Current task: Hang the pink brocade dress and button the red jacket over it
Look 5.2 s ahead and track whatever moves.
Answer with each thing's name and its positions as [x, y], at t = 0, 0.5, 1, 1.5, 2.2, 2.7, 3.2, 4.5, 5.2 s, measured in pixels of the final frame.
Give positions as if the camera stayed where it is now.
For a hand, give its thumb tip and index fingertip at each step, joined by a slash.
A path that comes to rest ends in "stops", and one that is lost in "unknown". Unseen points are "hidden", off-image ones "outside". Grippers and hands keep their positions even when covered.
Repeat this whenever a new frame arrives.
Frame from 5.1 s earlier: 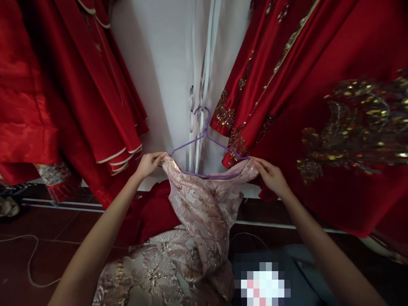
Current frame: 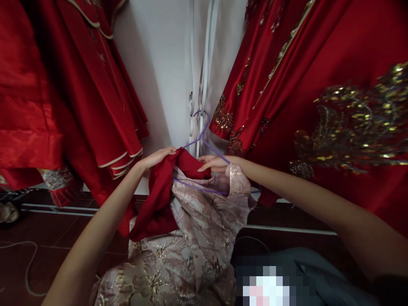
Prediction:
red jacket: [163, 191] [169, 184] [180, 169] [196, 178] [201, 178] [197, 181] [197, 183] [195, 187] [198, 189]
left hand: [175, 154]/[176, 157] [178, 153]/[176, 158] [179, 155]/[177, 160] [187, 167]/[184, 165] [197, 184]/[199, 178] [196, 185]/[194, 182] [195, 188]/[199, 185] [180, 207]/[187, 189] unknown
right hand: [200, 170]/[198, 167] [231, 148]/[227, 145] [258, 146]/[257, 147] [213, 159]/[213, 164] [204, 189]/[205, 187] [204, 186]/[202, 181] [204, 184]/[202, 180] [209, 209]/[213, 193] [181, 198]/[187, 194]

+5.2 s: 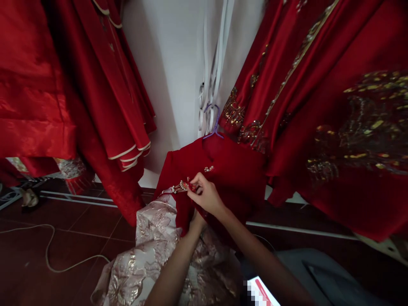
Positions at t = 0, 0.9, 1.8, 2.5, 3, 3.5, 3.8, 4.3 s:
right hand: [190, 191]/[196, 187] [188, 186]/[192, 180] [193, 186]/[196, 181] [195, 186]/[195, 183] [195, 183]/[195, 177] [206, 211]/[207, 204] [207, 218]/[209, 215] [210, 200]/[211, 196]

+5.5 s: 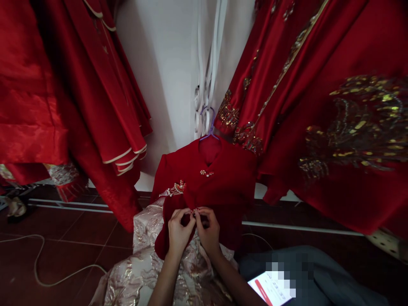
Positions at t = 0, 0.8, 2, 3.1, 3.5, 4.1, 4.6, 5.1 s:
left hand: [192, 217]/[192, 212] [185, 218]/[188, 213] [194, 217]/[194, 214] [194, 216]/[193, 216] [198, 217]/[198, 217] [185, 191]/[185, 190] [186, 188]/[184, 187] [210, 176]/[209, 172]
right hand: [198, 214]/[199, 213] [206, 218]/[203, 216] [200, 215]/[201, 209] [201, 216]/[200, 208] [197, 218]/[197, 211] [204, 217]/[204, 214] [203, 217]/[204, 214] [207, 219]/[207, 216]

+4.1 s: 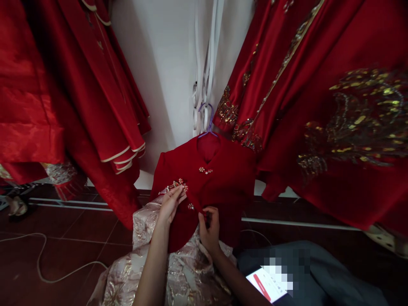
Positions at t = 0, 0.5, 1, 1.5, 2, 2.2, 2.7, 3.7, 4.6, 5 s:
red jacket: [204, 187] [204, 186] [207, 184] [210, 184] [213, 179] [207, 168] [163, 200] [164, 208] stops
pink brocade dress: [178, 270] [178, 270] [178, 270] [178, 270] [178, 270] [178, 270] [199, 234] [197, 234] [201, 236] [203, 236]
left hand: [183, 189]/[184, 187] [184, 186]/[183, 185] [208, 174]/[208, 170] [210, 168]/[212, 170] [180, 162]/[182, 147] [162, 159]/[162, 150] [150, 178]/[148, 180] [171, 173]/[168, 178] [209, 183]/[213, 181] [198, 172]/[200, 175]
right hand: [202, 215]/[203, 211] [202, 214]/[203, 211] [205, 216]/[206, 213] [210, 216]/[214, 211] [210, 159]/[225, 152] [221, 156]/[234, 154] [245, 161]/[244, 163] [252, 182]/[250, 181] [275, 153]/[272, 153] [252, 151]/[249, 150]

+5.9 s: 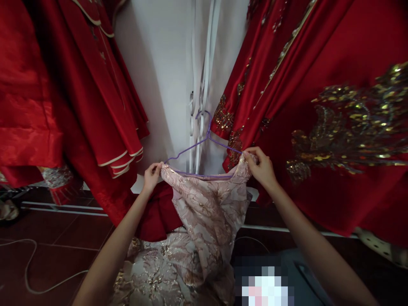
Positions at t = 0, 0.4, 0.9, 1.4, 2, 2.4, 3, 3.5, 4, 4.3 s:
red jacket: [157, 214] [157, 214] [153, 212] [174, 205] [165, 199] [169, 193] [174, 186] [180, 187] [197, 176] [201, 179]
pink brocade dress: [193, 238] [195, 237] [195, 238] [202, 237] [196, 238] [191, 241] stops
left hand: [162, 165]/[164, 166] [164, 163]/[168, 159] [147, 188]/[147, 190] [187, 152]/[185, 158] [175, 151]/[178, 156] [178, 155]/[183, 157] [180, 156]/[182, 161] [185, 164]/[186, 162] [179, 172]/[179, 169] [194, 187]/[198, 181]
right hand: [246, 155]/[244, 155] [244, 157]/[243, 157] [243, 156]/[241, 157] [249, 165]/[250, 166] [208, 173]/[198, 174] [204, 169]/[202, 164] [265, 153]/[261, 151] [234, 170]/[242, 169] [202, 179]/[206, 177] [201, 185]/[203, 182]

